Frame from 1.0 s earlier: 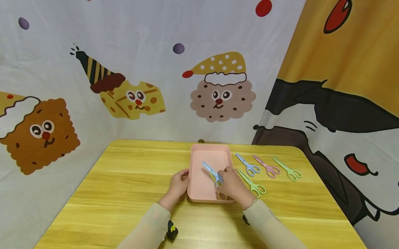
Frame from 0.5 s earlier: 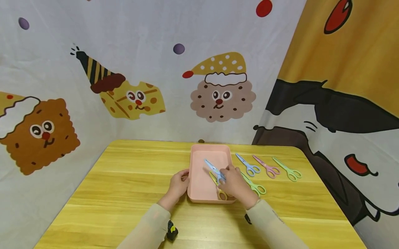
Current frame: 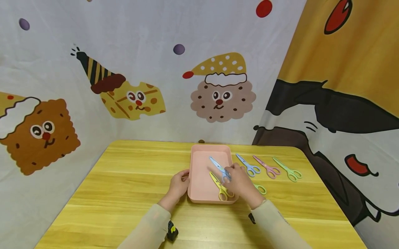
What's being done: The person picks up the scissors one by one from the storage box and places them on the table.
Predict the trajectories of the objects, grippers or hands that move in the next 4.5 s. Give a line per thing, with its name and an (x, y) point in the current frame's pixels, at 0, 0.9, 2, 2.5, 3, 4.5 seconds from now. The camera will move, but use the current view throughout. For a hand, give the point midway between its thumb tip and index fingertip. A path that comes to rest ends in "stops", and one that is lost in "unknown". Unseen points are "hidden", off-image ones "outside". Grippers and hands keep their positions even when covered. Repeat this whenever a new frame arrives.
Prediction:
blue scissors: (221, 169) (231, 168) (240, 168) (245, 169) (251, 171) (270, 178)
right hand: (224, 176) (235, 175) (244, 176) (249, 177) (255, 180) (275, 186)

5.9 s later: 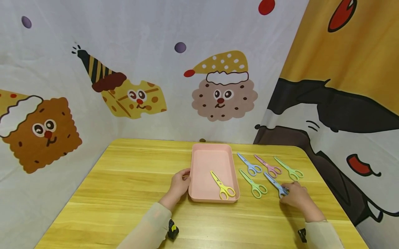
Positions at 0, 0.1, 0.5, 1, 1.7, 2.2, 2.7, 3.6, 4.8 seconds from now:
right hand: (283, 194) (283, 194) (283, 195) (282, 195) (282, 194) (282, 194) (281, 194) (268, 177) (241, 173)

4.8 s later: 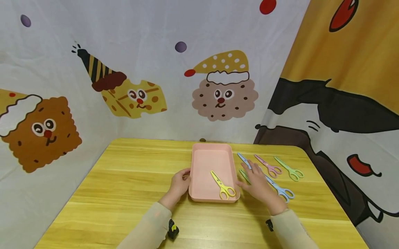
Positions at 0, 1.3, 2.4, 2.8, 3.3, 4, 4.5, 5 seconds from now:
yellow scissors: (223, 185) (223, 185) (218, 182) (216, 185) (217, 187) (214, 184) stops
right hand: (241, 173) (218, 180) (221, 194) stops

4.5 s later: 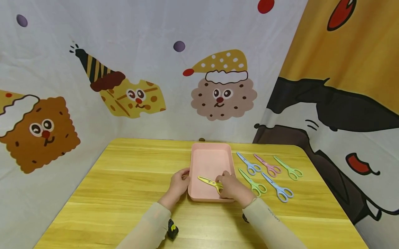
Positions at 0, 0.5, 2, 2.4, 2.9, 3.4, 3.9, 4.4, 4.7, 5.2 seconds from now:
yellow scissors: (214, 183) (214, 183) (221, 170) (225, 168) (231, 167) (235, 167) (242, 167) (250, 167) (255, 167) (259, 169)
right hand: (219, 191) (218, 191) (225, 176) (230, 175) (236, 174) (240, 175) (247, 174) (255, 174) (258, 174) (265, 177)

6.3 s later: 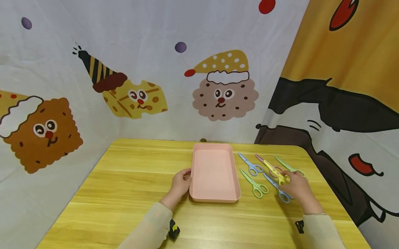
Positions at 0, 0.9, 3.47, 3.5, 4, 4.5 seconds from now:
yellow scissors: (277, 173) (294, 180) (301, 189) (301, 189) (301, 189) hidden
right hand: (283, 181) (302, 188) (311, 199) stops

